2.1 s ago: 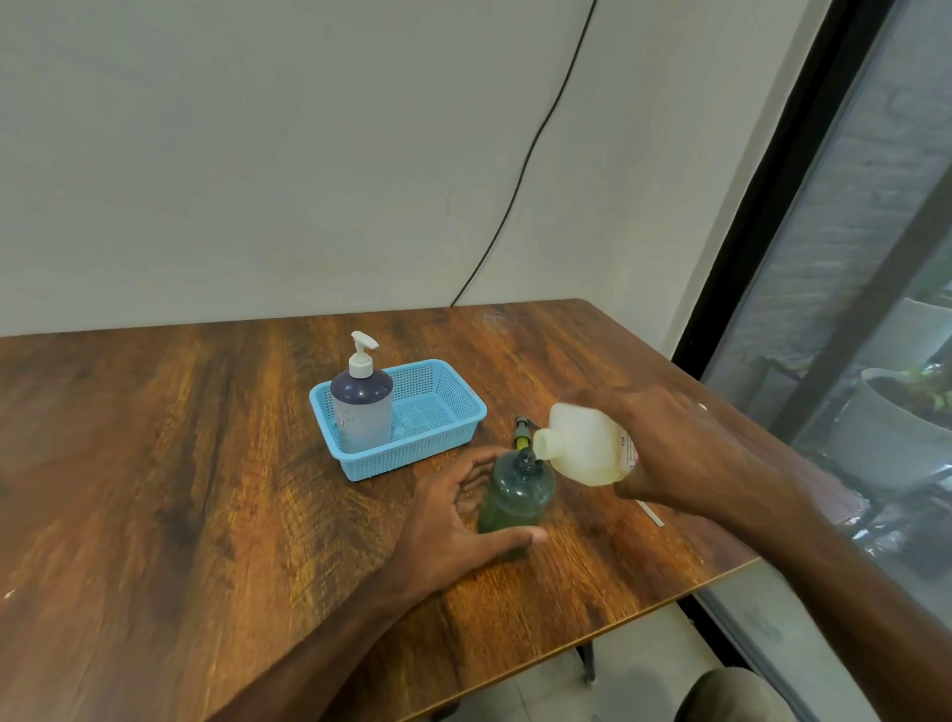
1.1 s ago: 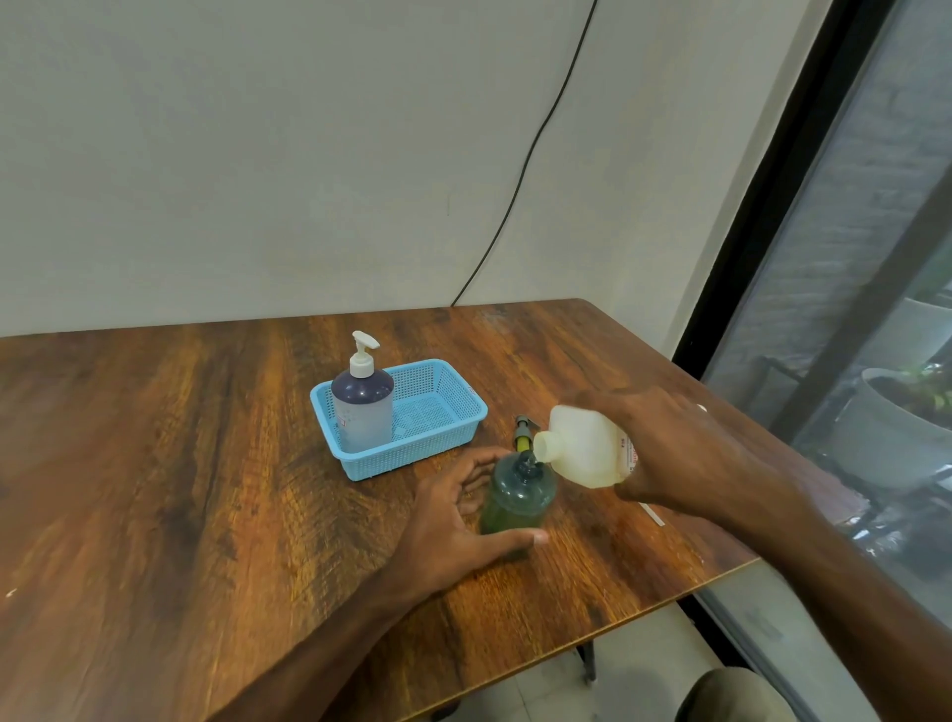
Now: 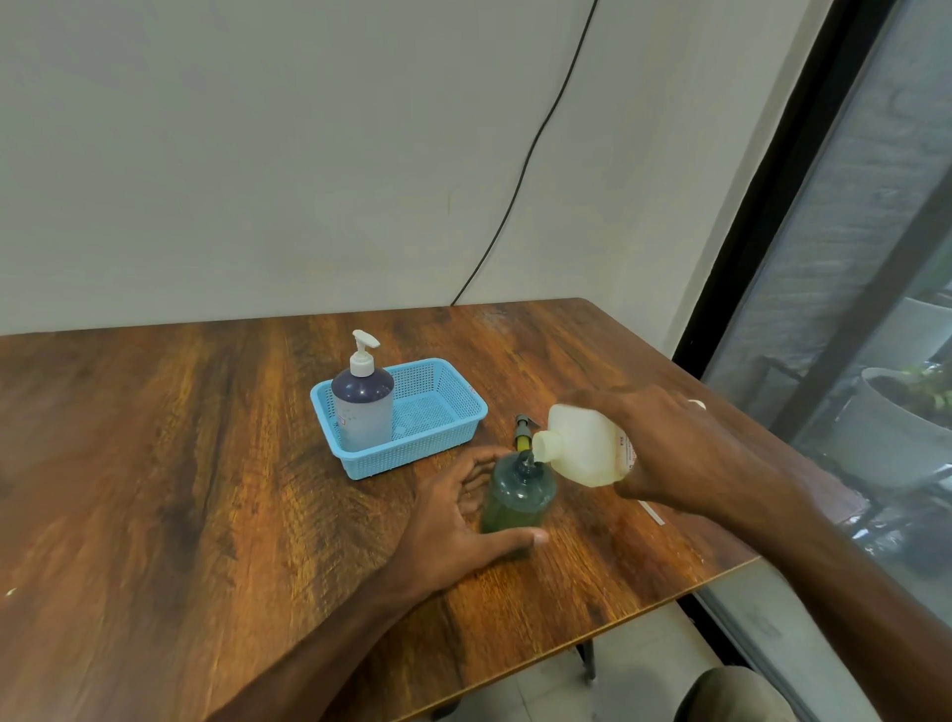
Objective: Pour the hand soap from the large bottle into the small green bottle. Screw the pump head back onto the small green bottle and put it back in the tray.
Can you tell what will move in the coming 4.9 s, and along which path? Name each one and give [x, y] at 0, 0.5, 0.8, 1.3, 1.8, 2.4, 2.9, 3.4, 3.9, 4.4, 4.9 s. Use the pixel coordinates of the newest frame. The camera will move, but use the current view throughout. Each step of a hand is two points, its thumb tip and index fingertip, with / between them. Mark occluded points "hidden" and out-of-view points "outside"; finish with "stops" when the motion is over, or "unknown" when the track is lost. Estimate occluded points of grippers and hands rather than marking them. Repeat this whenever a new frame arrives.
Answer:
large translucent soap bottle: [586, 445] [586, 445] [586, 445] [585, 446] [585, 447] [588, 457] [594, 469] [589, 443] [590, 428] stops
small green bottle: [518, 497] [518, 497] [518, 497] [516, 497] [517, 498] [513, 491] [507, 489] [497, 478] [488, 471] [479, 469] [465, 462]
green pump head with tube: [524, 430] [524, 430] [524, 430] [524, 430] [524, 430] [524, 430] [524, 430] [524, 430] [524, 430] [526, 465] [528, 501]
left hand: [545, 526]/[514, 443] [544, 527]/[514, 443] [543, 526]/[514, 443] [545, 527]/[512, 443] [545, 527]/[512, 444] [542, 524]/[506, 439] [538, 523]/[499, 442] [531, 516]/[482, 443] [524, 510]/[474, 440] [522, 495]/[474, 439] [499, 485]/[450, 427]
right hand: [594, 476]/[555, 395] [591, 475]/[556, 393] [588, 475]/[554, 392] [594, 474]/[557, 391] [592, 475]/[556, 393] [585, 502]/[565, 411] [570, 486]/[605, 430] [557, 453]/[601, 408] [625, 416]/[646, 382] [485, 451]/[489, 424] [477, 428]/[487, 434]

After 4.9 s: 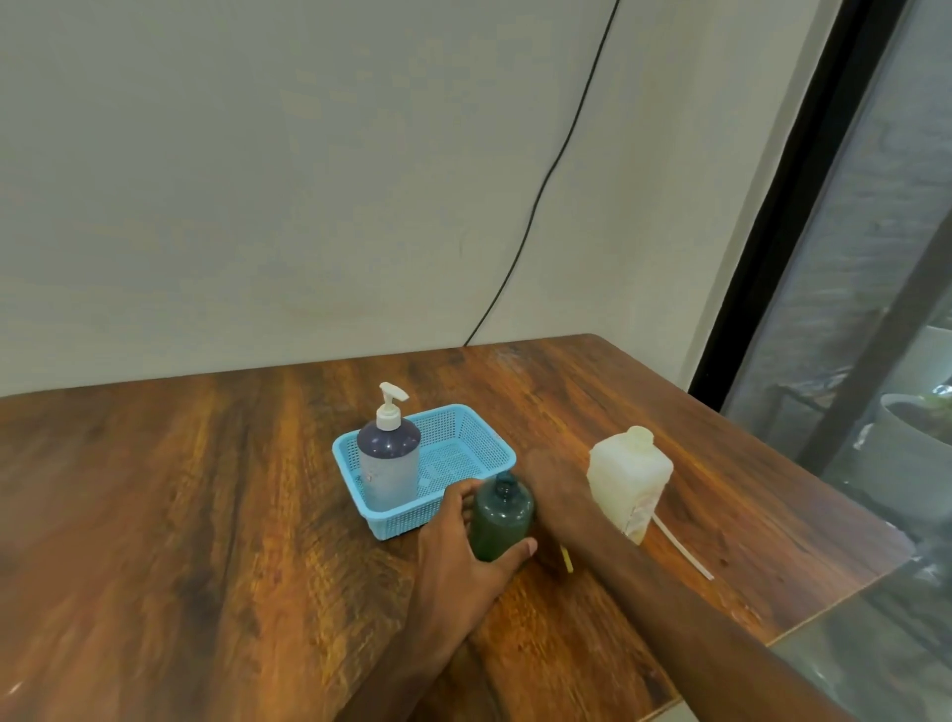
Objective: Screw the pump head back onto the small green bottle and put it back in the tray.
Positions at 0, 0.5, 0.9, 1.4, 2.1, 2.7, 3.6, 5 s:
small green bottle: [501, 518] [503, 519] [518, 531] [528, 538] [547, 538] stops
green pump head with tube: [565, 557] [546, 460] [566, 378] [530, 450] [556, 469] [549, 477] [555, 469] [548, 473]
left hand: [539, 543]/[483, 480] [543, 546]/[488, 487] [556, 558]/[505, 496] [566, 564]/[521, 495] [558, 556]/[529, 484] [560, 500]/[550, 467] [574, 498]/[547, 451] [558, 500]/[548, 470]
right hand: [507, 478]/[517, 484] [535, 466]/[536, 439] [565, 390]/[559, 350] [525, 467]/[519, 438] [538, 510]/[559, 464] [523, 543]/[542, 490] [527, 547]/[545, 483] [518, 548]/[536, 481]

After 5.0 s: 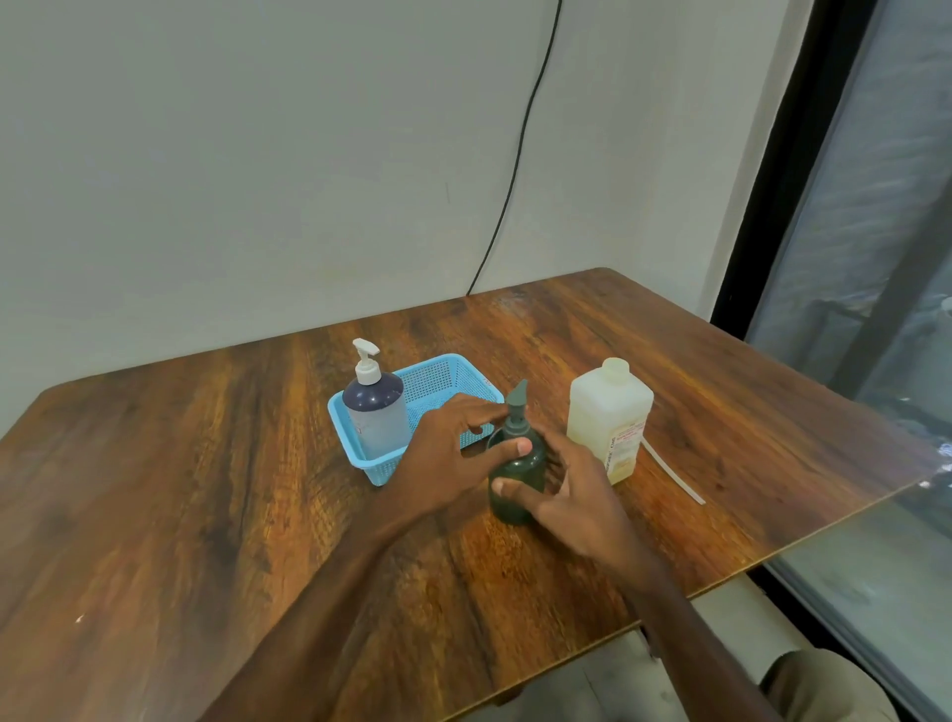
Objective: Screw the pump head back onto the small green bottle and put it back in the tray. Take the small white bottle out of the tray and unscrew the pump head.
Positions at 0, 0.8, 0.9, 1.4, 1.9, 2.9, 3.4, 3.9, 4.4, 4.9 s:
small green bottle: [516, 475] [446, 379] [445, 387] stops
green pump head with tube: [516, 412] [439, 325] [440, 336] stops
small white bottle with purple top: [378, 414] [378, 414] [378, 414] [378, 414] [378, 411] [517, 471] [499, 491] stops
white pump head with tube: [367, 363] [367, 363] [367, 363] [367, 363] [371, 361] [521, 417] [499, 430] [495, 429] stops
left hand: [528, 437]/[521, 410] [413, 420]/[353, 378] [413, 428]/[352, 383] [417, 433]/[347, 388] [422, 451]/[355, 388] [533, 511]/[479, 405] [534, 499]/[512, 420] [527, 493]/[513, 419] [525, 499]/[510, 420] [522, 503]/[509, 427]
right hand: [492, 485]/[514, 422] [417, 373]/[441, 350] [419, 386]/[438, 365] [422, 379]/[463, 333] [351, 420]/[379, 375] [493, 491]/[530, 423] [490, 462]/[518, 408] [476, 454]/[498, 414] [488, 481]/[501, 421] [502, 456]/[508, 407]

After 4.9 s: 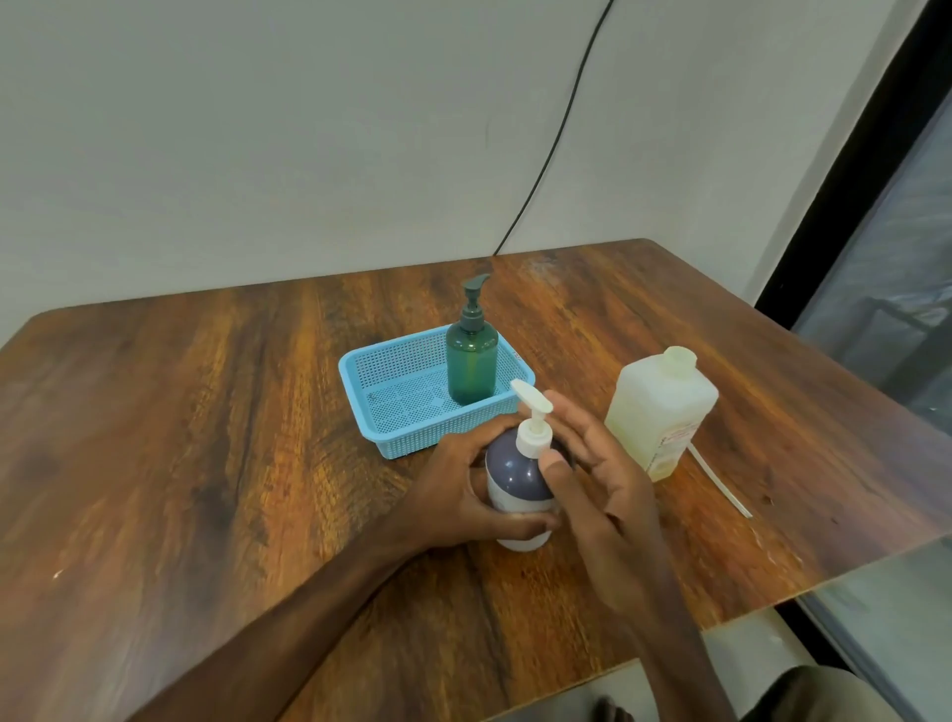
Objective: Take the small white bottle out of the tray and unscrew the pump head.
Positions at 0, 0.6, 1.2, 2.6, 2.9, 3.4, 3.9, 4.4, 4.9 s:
white pump head with tube: [534, 429] [537, 429] [532, 426] [535, 424] [534, 377] [515, 305] [502, 290] [400, 285] [447, 488]
left hand: [552, 501]/[545, 414] [551, 498]/[547, 404] [554, 500]/[543, 406] [538, 434]/[549, 410] [563, 389]/[547, 366] [542, 300]/[540, 280] [506, 256]/[509, 236] [409, 246]/[411, 259] [467, 467]/[461, 455]
right hand: [542, 453]/[551, 394] [512, 444]/[551, 395] [533, 448]/[547, 388] [517, 489]/[543, 411] stops

